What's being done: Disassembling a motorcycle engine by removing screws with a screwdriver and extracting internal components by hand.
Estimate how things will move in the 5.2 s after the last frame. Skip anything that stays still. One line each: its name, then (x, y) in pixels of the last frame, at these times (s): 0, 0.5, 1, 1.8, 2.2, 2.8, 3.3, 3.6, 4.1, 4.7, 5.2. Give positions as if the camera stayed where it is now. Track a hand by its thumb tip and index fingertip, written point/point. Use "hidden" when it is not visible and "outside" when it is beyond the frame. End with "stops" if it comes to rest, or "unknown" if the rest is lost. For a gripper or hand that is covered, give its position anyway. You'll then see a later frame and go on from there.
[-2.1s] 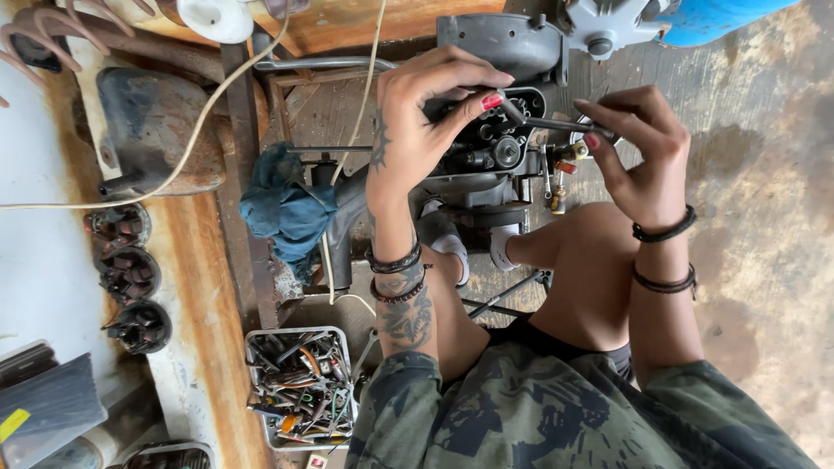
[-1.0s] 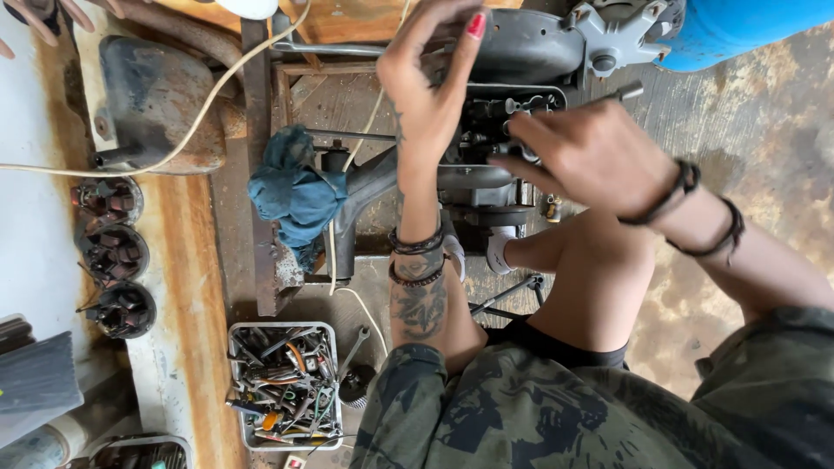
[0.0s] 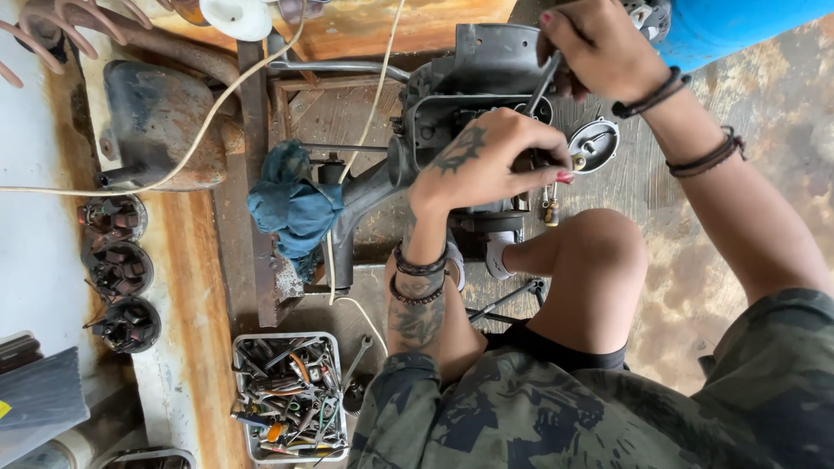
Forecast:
three-way metal socket wrench: (534, 104) (539, 107) (532, 122) (552, 110) (530, 113) (547, 100) (528, 117) (528, 123) (556, 111) (526, 122) (528, 115)
left hand: (576, 179)/(569, 173) (519, 49)/(526, 10) (330, 55)/(312, 28) (334, 48)/(335, 27) (325, 45)/(325, 22) (341, 45)/(341, 22) (337, 45)/(338, 22) (347, 47)/(338, 26) (359, 46)/(351, 32) (361, 46)/(356, 25) (350, 48)/(345, 33)
right hand: (546, 16)/(545, 62) (550, 174)/(530, 157) (469, 45)/outside (472, 156)/(433, 138) (514, 27)/(494, 9) (476, 187)/(456, 152) (528, 18)/(502, 44) (591, 91)/(568, 53) (448, 138)/(417, 118) (579, 102)/(559, 54) (444, 93)/(422, 44)

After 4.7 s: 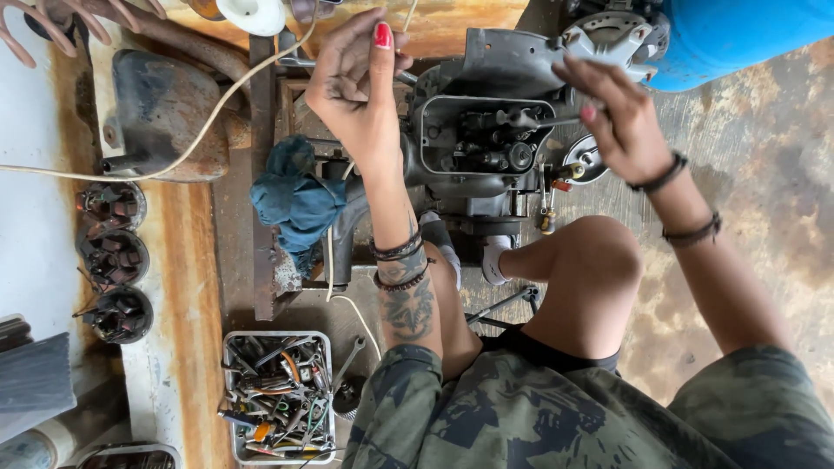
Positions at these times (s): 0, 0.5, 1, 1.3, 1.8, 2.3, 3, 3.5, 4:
three-way metal socket wrench: (534, 124) (537, 118) (539, 111) (538, 116) (535, 124) (525, 120) (551, 114) (517, 131) (545, 113)
left hand: (385, 39)/(381, 19) (373, 41)/(369, 27) (344, 55)/(340, 38) (339, 52)/(338, 42) (334, 56)/(333, 44) (329, 61)/(331, 50) (331, 57)/(333, 47) (446, 79)/(436, 71) (462, 92)/(448, 88)
right hand: (587, 106)/(568, 61) (456, 93)/(438, 44) (542, 190)/(529, 144) (452, 87)/(417, 45) (573, 140)/(572, 92) (494, 35)/outside (458, 158)/(430, 115) (559, 79)/(540, 44) (471, 170)/(453, 132)

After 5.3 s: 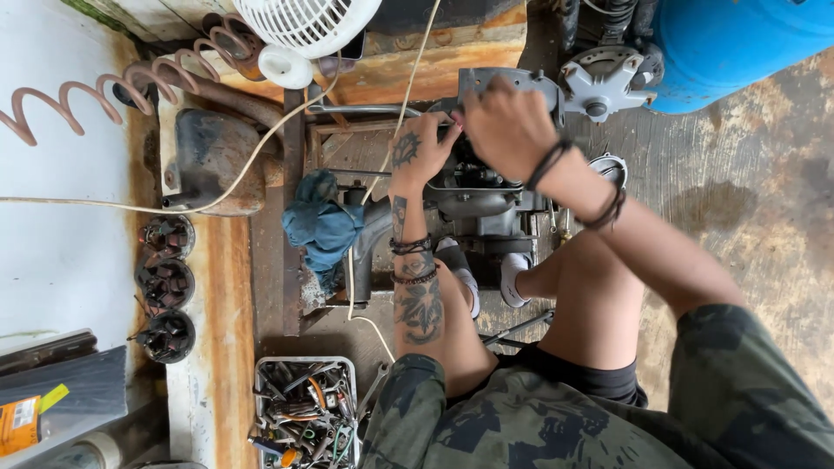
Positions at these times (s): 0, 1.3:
right hand: (458, 114)/(480, 104) (550, 156)/(551, 111)

